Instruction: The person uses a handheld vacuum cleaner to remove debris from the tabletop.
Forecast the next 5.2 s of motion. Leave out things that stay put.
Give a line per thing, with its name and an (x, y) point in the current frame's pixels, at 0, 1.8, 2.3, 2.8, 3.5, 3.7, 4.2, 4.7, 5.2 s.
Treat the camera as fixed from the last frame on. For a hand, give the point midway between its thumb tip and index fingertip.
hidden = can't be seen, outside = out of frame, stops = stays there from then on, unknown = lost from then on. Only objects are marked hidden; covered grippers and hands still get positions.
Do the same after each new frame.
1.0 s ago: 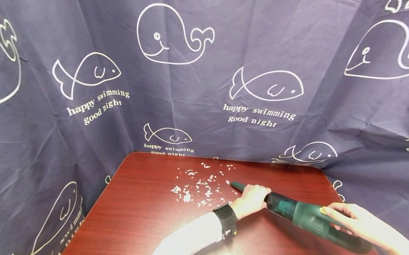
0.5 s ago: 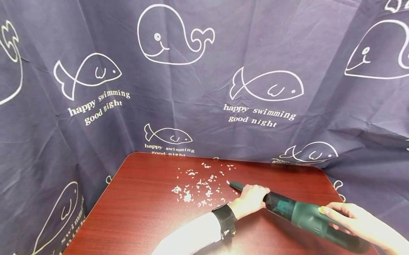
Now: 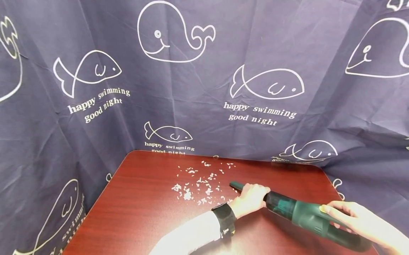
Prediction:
green handheld vacuum cleaner: (299, 214) (316, 227) (315, 230) (317, 235) (314, 235) (313, 236) (311, 234) (309, 233) (307, 232)
left hand: (265, 202) (278, 215) (278, 218) (278, 222) (276, 224) (276, 224) (273, 224) (271, 222) (269, 221)
right hand: (327, 215) (348, 230) unknown

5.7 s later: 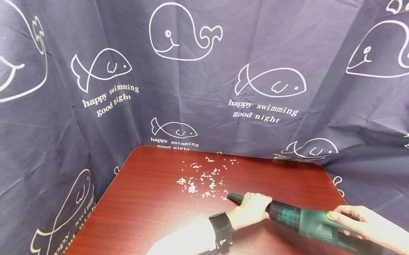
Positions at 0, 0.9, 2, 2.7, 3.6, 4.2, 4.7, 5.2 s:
green handheld vacuum cleaner: (304, 221) (300, 221) (294, 215) (292, 212) (287, 209) (286, 209) (285, 211) (286, 213)
left hand: (268, 213) (265, 213) (260, 206) (258, 203) (255, 200) (254, 200) (253, 202) (254, 204)
right hand: (335, 223) (331, 220) (323, 215) (319, 213) (313, 210) (313, 210) (312, 211) (313, 214)

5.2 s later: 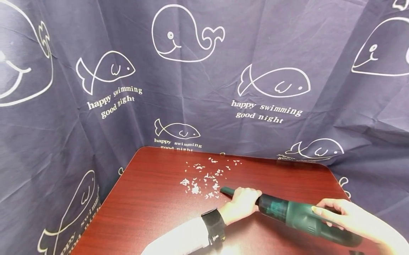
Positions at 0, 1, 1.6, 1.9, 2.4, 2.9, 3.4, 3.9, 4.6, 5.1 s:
green handheld vacuum cleaner: (291, 215) (298, 220) (301, 223) (301, 224) (296, 221) (291, 218) (288, 217) (289, 218) (287, 217) (284, 217)
left hand: (258, 206) (262, 213) (265, 217) (265, 218) (261, 215) (257, 211) (254, 209) (255, 212) (253, 210) (250, 210)
right hand: (319, 216) (328, 221) (333, 223) (333, 224) (326, 222) (319, 218) (316, 216) (318, 218) (315, 217) (312, 215)

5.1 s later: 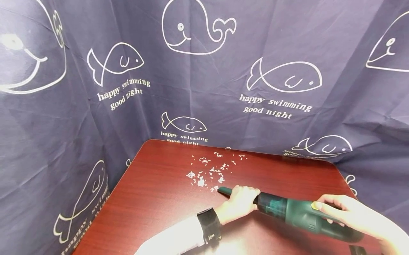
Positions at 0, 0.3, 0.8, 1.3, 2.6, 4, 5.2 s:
green handheld vacuum cleaner: (290, 212) (289, 210) (284, 209) (281, 209) (274, 206) (267, 203) (276, 205)
left hand: (255, 205) (254, 204) (250, 204) (247, 203) (241, 200) (237, 198) (243, 198)
right hand: (319, 211) (317, 210) (312, 211) (307, 209) (299, 205) (291, 202) (300, 204)

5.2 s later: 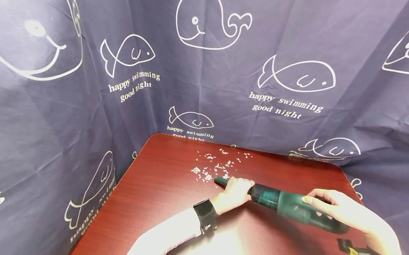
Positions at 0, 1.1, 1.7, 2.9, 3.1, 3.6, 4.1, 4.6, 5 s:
green handheld vacuum cleaner: (283, 204) (273, 198) (272, 193) (272, 195) (278, 197) (290, 204) (285, 203) stops
left hand: (249, 196) (241, 190) (241, 187) (241, 189) (246, 190) (256, 197) (253, 195) stops
right hand: (308, 204) (295, 198) (293, 191) (293, 194) (301, 195) (317, 200) (312, 200) (313, 199) (310, 199)

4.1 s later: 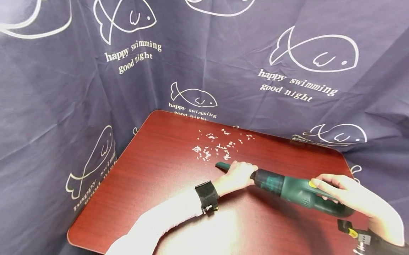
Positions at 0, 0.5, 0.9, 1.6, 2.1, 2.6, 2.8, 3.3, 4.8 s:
green handheld vacuum cleaner: (286, 188) (288, 188) (285, 188) (283, 187) (275, 182) (271, 180) (271, 180) (271, 178) (265, 173)
left hand: (254, 179) (255, 179) (252, 179) (249, 177) (244, 172) (240, 170) (239, 170) (240, 168) (235, 165)
right hand: (315, 187) (317, 187) (313, 187) (309, 188) (299, 184) (293, 180) (292, 179) (292, 178) (285, 172)

